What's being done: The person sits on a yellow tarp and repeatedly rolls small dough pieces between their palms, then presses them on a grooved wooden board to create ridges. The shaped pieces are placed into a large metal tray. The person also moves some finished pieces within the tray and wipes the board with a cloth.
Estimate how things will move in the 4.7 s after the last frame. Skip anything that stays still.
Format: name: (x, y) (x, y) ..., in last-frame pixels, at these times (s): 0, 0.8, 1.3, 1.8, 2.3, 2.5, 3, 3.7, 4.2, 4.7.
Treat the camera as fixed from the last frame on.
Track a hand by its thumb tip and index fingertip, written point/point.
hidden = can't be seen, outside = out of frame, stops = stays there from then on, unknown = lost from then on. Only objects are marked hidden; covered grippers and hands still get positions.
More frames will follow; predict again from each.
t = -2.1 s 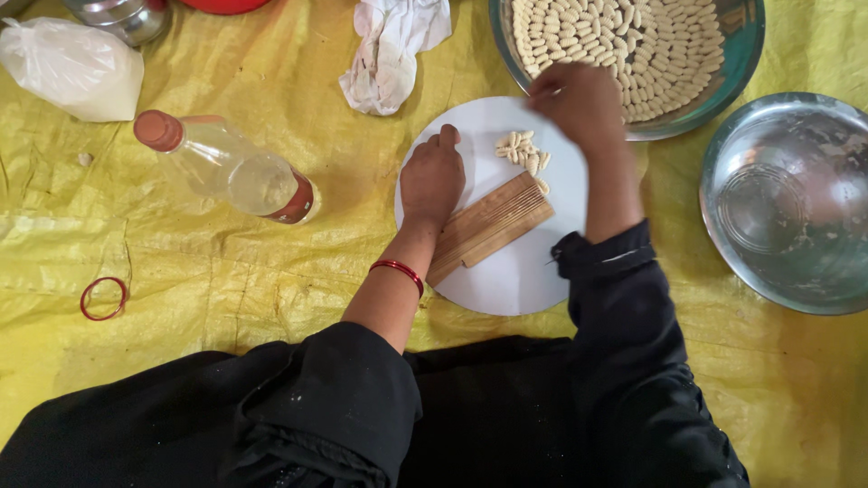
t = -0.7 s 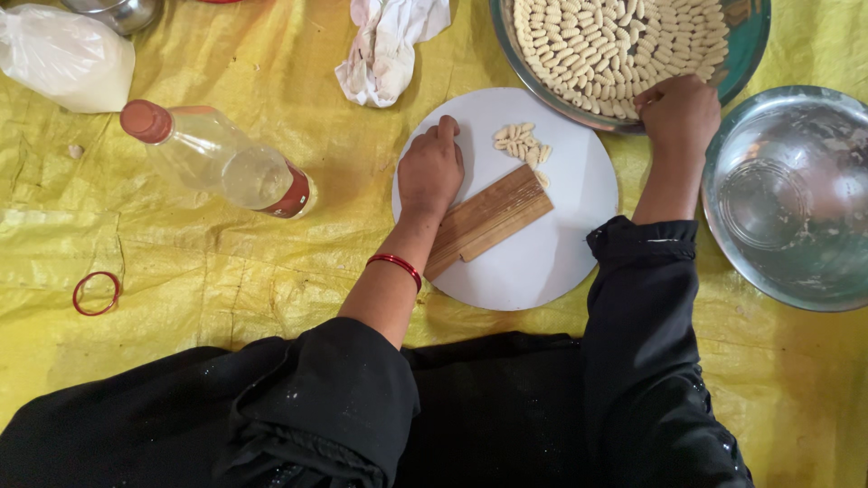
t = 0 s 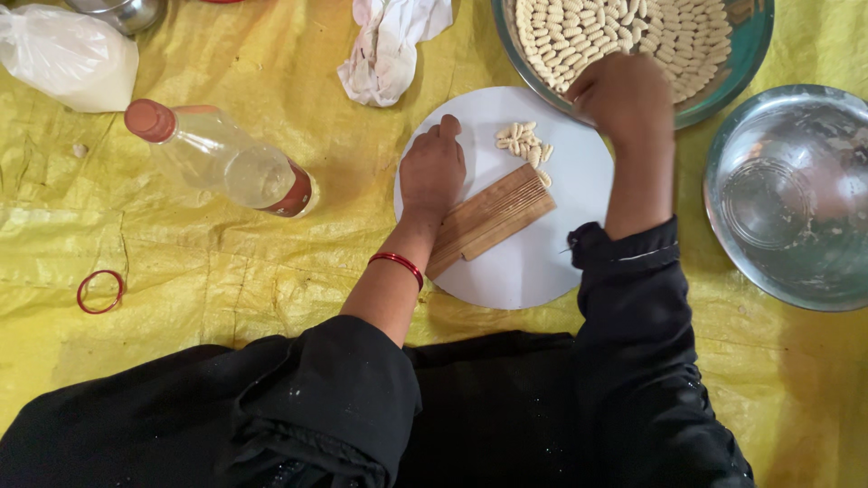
large steel tray of shaped dough: (633, 30) (633, 30) (633, 30) (633, 30) (633, 30) (633, 30) outside stops
round white board: (505, 198) (505, 198) (505, 198) (505, 198) (505, 198) (505, 198) (505, 198) (517, 197) (515, 195) (474, 217)
grooved wooden board: (491, 217) (491, 217) (491, 217) (491, 217) (491, 217) (491, 217) (491, 217) (504, 219) (493, 220) (451, 242)
small dough piece: hidden (533, 153) (652, 97) hidden hidden hidden hidden hidden hidden hidden
left hand: (454, 144)/(452, 132) (454, 147)/(453, 135) (452, 147)/(453, 136) (450, 149)/(451, 138) (451, 151)/(452, 144) (452, 150)/(454, 144) (456, 151)/(455, 142) (452, 151)/(449, 136) (422, 144)/(409, 150) (371, 162)/(372, 181)
right hand: (584, 107)/(578, 95) (541, 158)/(540, 149) (651, 102)/(652, 83) (661, 103)/(646, 93) (662, 102)/(644, 84) (667, 98)/(660, 72) (660, 113)/(674, 95) (618, 121)/(633, 114) (602, 174)/(624, 173) (554, 197)/(586, 180)

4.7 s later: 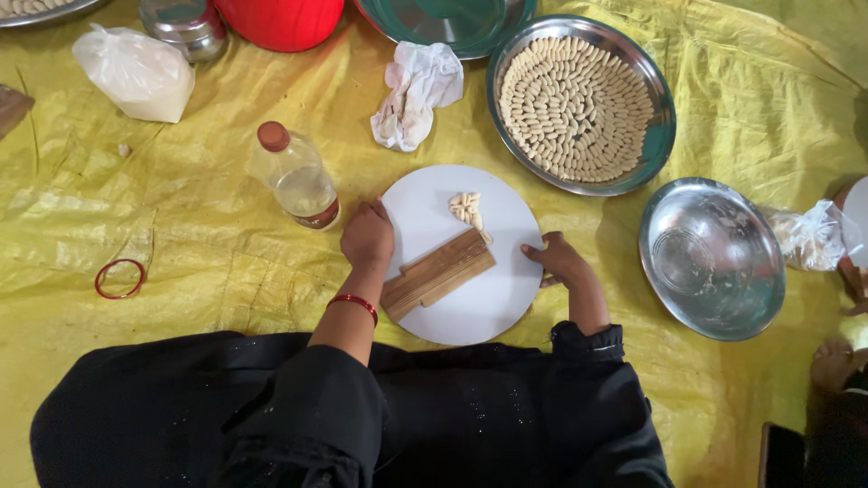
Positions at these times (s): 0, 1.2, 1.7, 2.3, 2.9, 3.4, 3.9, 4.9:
round white board: (458, 255) (457, 254) (457, 254) (457, 254) (458, 254) (459, 239) (466, 225) (466, 225)
grooved wooden board: (439, 272) (438, 275) (438, 275) (438, 275) (435, 276) (433, 255) (435, 243) (435, 243)
small dough piece: (487, 237) (493, 250) (487, 244) (491, 239) (505, 251) (516, 250) hidden hidden
left hand: (379, 198)/(375, 215) (401, 197)/(405, 178) (403, 197)/(410, 181) (402, 199)/(409, 183) (401, 194)/(397, 185) (416, 151)/(403, 159) (426, 179)/(403, 151) (422, 177)/(403, 154)
right hand: (522, 247)/(545, 238) (499, 260)/(493, 244) (491, 254)/(487, 239) (490, 248)/(491, 238) (505, 257)/(505, 249) (519, 254)/(516, 246) (589, 197)/(582, 187) (597, 166)/(589, 156)

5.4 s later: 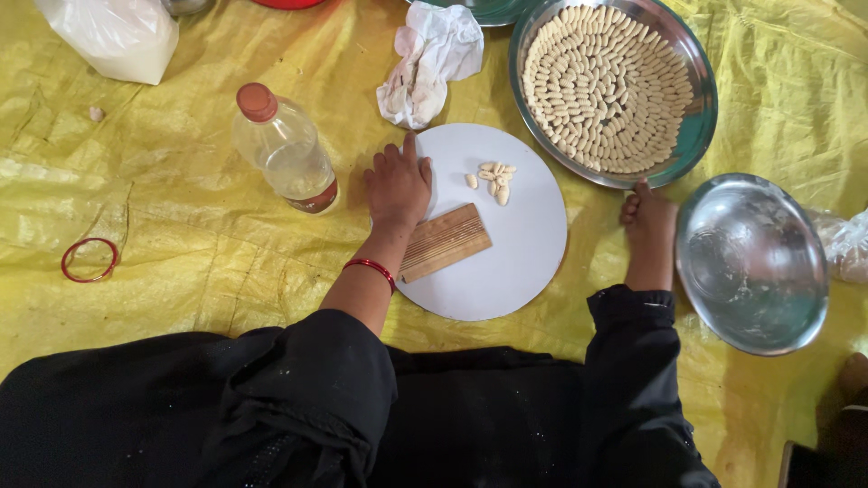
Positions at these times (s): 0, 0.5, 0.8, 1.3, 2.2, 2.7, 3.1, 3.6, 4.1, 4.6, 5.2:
large steel tray of shaped dough: (613, 87) (602, 95) (600, 94) (600, 92) stops
small dough piece: (502, 195) (502, 195) (502, 195) (502, 195) (501, 192) (528, 148) (527, 90) (519, 75) (523, 74) (529, 69) hidden
right hand: (641, 176)/(634, 189) (629, 180)/(622, 191) (614, 184)/(610, 187) (611, 177)/(604, 182) (499, 200)/(519, 190) (529, 149)/(532, 137) (528, 94)/(523, 82) (519, 79)/(519, 69) (519, 76)/(524, 67) (526, 73)/(529, 64) (527, 80)/(525, 66)

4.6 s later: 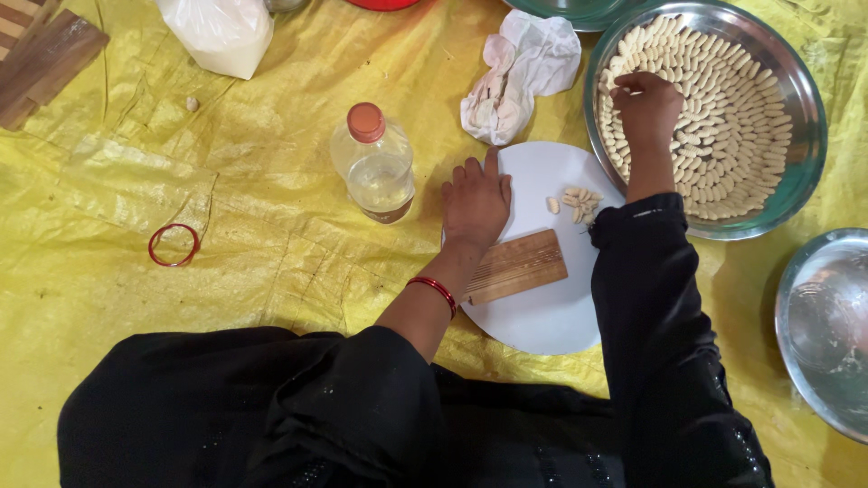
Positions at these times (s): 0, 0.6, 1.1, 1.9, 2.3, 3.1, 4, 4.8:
small dough piece: hidden hidden hidden (581, 194) (585, 199) (614, 146) (604, 119) (603, 122)
right hand: (612, 95)/(618, 85) (613, 103)/(614, 88) (609, 95)/(608, 88) (587, 181)/(581, 172) (592, 197)/(591, 192) (617, 149)/(617, 141) (602, 122)/(610, 115) (605, 115)/(607, 111)

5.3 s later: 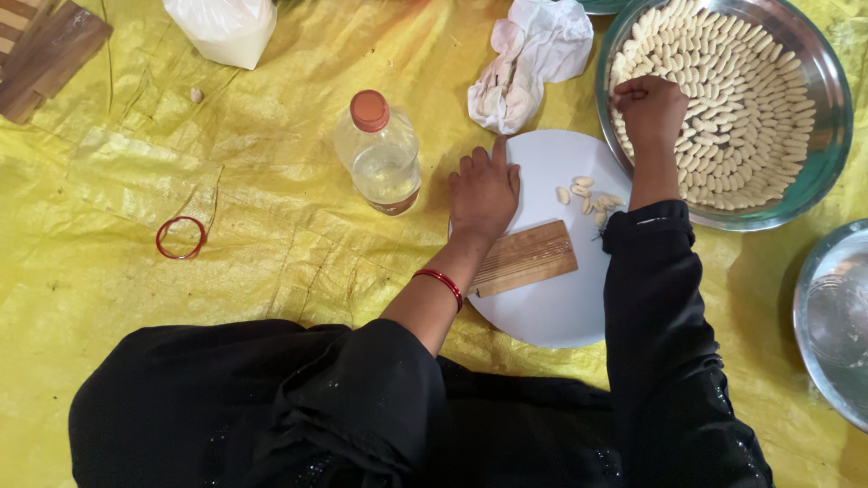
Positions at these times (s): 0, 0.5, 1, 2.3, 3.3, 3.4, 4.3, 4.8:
small dough piece: hidden (592, 183) (619, 128) (616, 94) (619, 89) hidden hidden hidden
small dough piece: hidden hidden hidden (581, 182) (581, 182) (581, 182) (586, 178) (616, 103)
right hand: (620, 98)/(622, 90) (593, 183)/(586, 165) (620, 130)/(619, 123) (625, 94)/(618, 82) (623, 88)/(626, 80) (628, 94)/(628, 85) (585, 183)/(587, 173) (623, 102)/(624, 91)

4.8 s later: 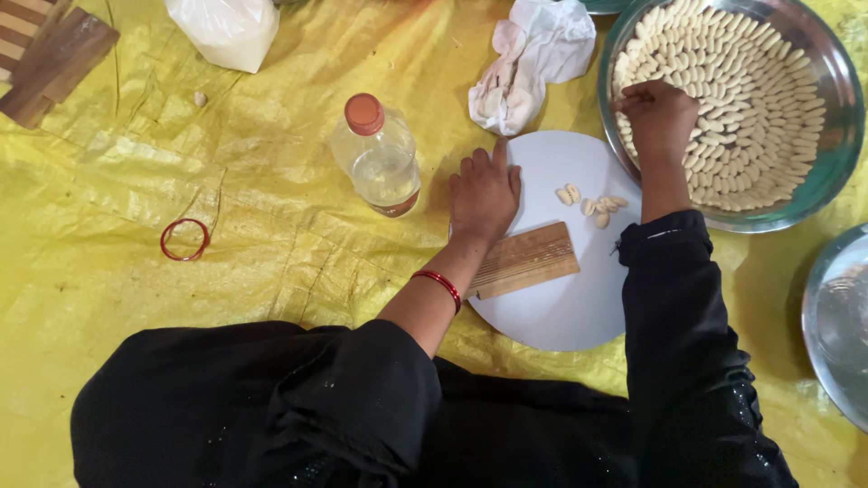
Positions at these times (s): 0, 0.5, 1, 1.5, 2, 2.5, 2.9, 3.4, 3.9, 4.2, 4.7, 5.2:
small dough piece: (572, 192) (572, 192) (572, 192) (573, 191) (623, 110) (622, 118) (620, 116) hidden hidden hidden hidden hidden
small dough piece: (564, 195) (564, 195) (564, 195) (564, 195) (564, 195) (564, 195) (564, 195) (558, 189) (645, 122) (619, 121) hidden hidden
right hand: (629, 102)/(630, 90) (619, 103)/(625, 94) (579, 201)/(573, 180) (570, 199)/(570, 180) (624, 113)/(630, 99) (628, 116)/(626, 108) (630, 110)/(627, 105) (558, 199)/(563, 182) (640, 123)/(648, 112) (625, 120)/(626, 111) (631, 177)/(629, 159) (619, 207)/(618, 191)

